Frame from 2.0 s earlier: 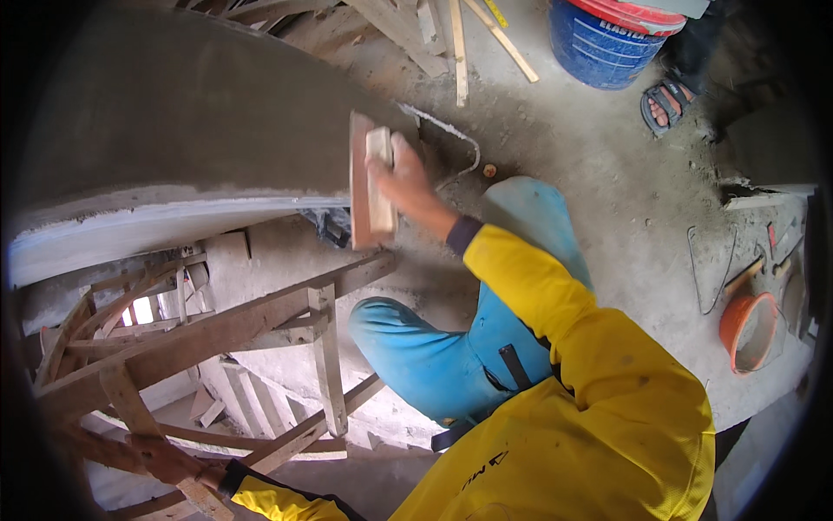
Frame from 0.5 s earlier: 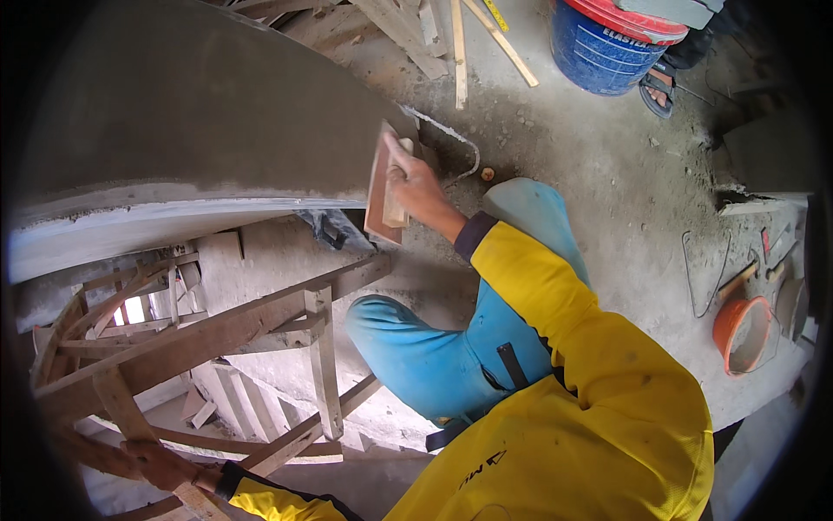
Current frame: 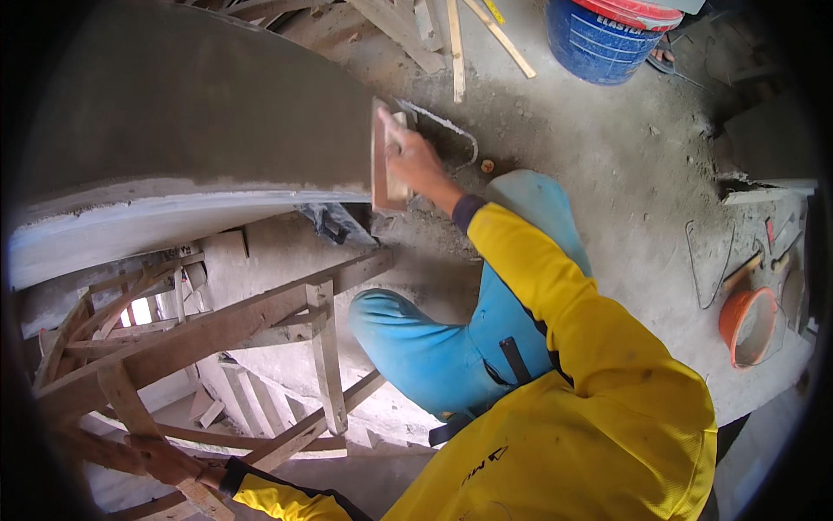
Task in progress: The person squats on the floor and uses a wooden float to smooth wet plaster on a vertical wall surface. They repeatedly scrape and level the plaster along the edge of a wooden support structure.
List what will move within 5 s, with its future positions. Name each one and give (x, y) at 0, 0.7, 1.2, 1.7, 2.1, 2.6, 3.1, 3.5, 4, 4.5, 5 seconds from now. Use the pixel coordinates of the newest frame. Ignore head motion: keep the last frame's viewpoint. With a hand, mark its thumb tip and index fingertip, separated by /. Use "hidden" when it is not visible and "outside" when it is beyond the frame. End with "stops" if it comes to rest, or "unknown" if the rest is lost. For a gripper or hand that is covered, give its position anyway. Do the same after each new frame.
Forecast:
wooden plastering float: (389, 158) (373, 186) (390, 170) (390, 187) (392, 171) (374, 183) (362, 136) (361, 142) (407, 134) (385, 161) (396, 156)
left hand: (127, 433)/(140, 444) (128, 433)/(141, 443) (127, 432)/(139, 441) (128, 430)/(141, 441) (128, 429)/(138, 437) (130, 433)/(144, 444) (128, 436)/(136, 444) (131, 440)/(138, 448) (137, 436)/(150, 449) stops
right hand: (393, 155)/(386, 118) (383, 172)/(377, 134) (392, 167)/(386, 128) (398, 173)/(393, 141) (395, 157)/(399, 127) (384, 160)/(393, 137) (389, 120)/(381, 132) (393, 119)/(384, 138) (418, 120)/(403, 138) (404, 132)/(393, 149) (404, 122)/(400, 130)

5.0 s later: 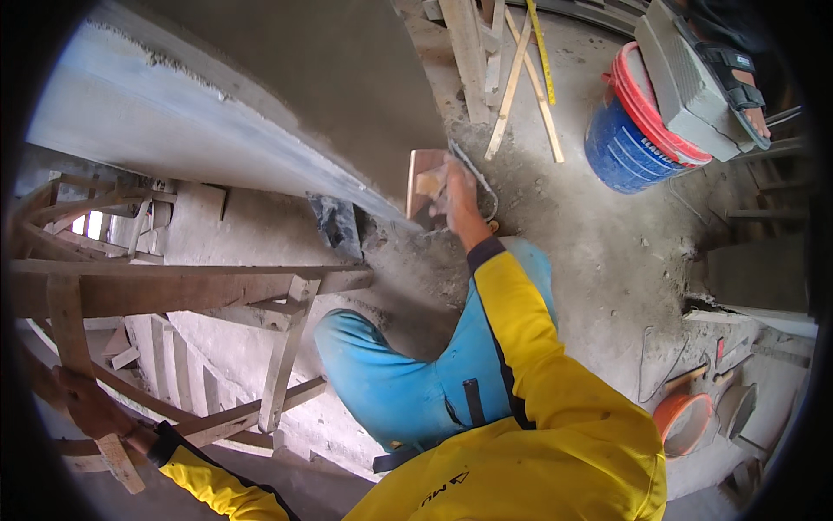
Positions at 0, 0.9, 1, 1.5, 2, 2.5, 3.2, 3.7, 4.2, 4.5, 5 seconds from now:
wooden plastering float: (427, 184) (448, 160) (449, 178) (429, 182) (411, 144) (428, 88) (427, 130) (400, 39) outside (332, 40) outside
left hand: (62, 360)/(75, 378) (69, 356)/(76, 373) (70, 354)/(77, 370) (71, 348)/(74, 355) (69, 346)/(76, 353) (71, 339)/(80, 349) (71, 345)/(77, 355) (72, 343)/(76, 354) (74, 343)/(77, 355) (73, 344)/(80, 359) (73, 346)/(81, 360)
right hand: (450, 157)/(441, 162) (465, 160)/(445, 171) (465, 171)/(444, 179) (444, 149)/(437, 133) (434, 120)/(424, 90) (445, 59)/(438, 35) (429, 87)/(425, 82) outside outside outside unknown

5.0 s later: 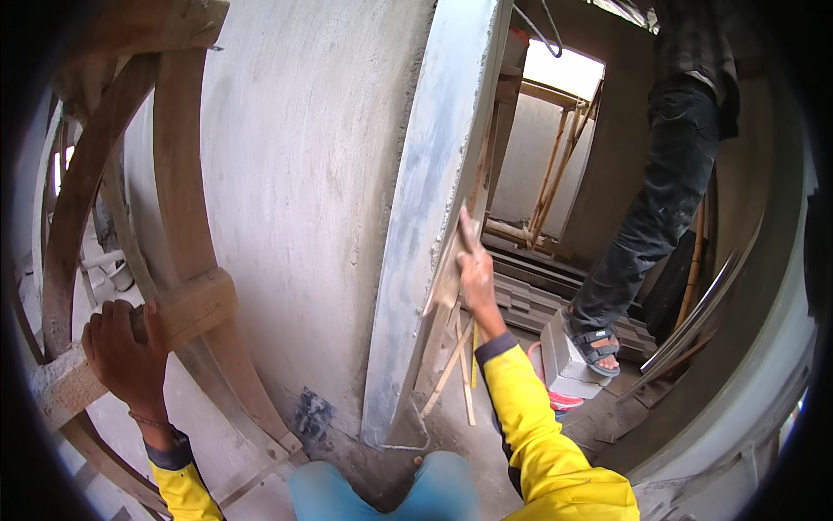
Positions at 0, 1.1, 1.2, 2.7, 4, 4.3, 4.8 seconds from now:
wooden plastering float: (446, 267) (453, 223) (470, 191) (425, 324) (446, 276) (431, 283) (392, 392)
left hand: (143, 301)/(128, 314) (135, 302)/(120, 313) (139, 300)/(123, 310) (133, 295)/(115, 304) (142, 298)/(125, 308) (136, 298)/(119, 309) (118, 288)/(101, 292)
right hand: (464, 264)/(465, 216) (468, 204)/(472, 151) (479, 187)/(482, 138) (431, 318)/(439, 285) (452, 270)/(459, 235) (445, 267)/(452, 228) (400, 381)/(414, 352)

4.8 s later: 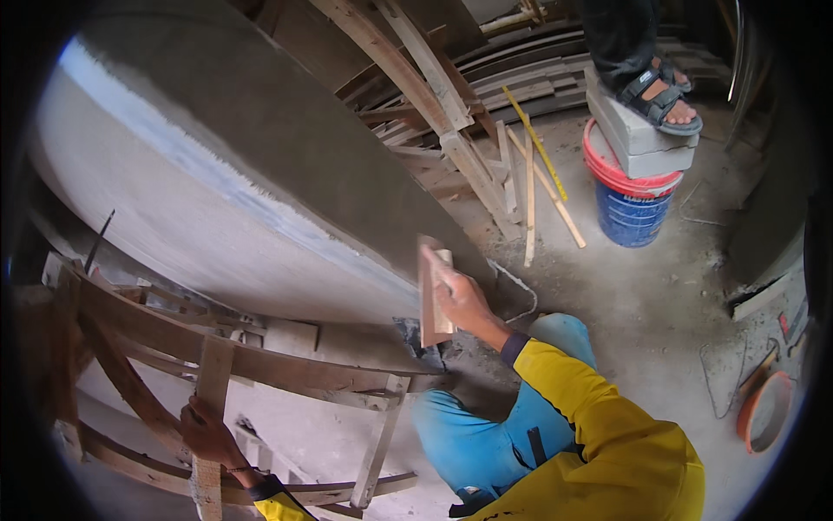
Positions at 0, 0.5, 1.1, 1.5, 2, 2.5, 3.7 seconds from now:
wooden plastering float: (433, 293) (392, 261) (414, 224) (423, 224) (413, 239) (388, 179) (233, 58)
right hand: (438, 275)/(428, 238) (414, 259)/(391, 220) (417, 216)/(400, 175) (426, 215)/(406, 174) (418, 216)/(398, 177) (392, 172)/(367, 134) (229, 37)/(205, 14)

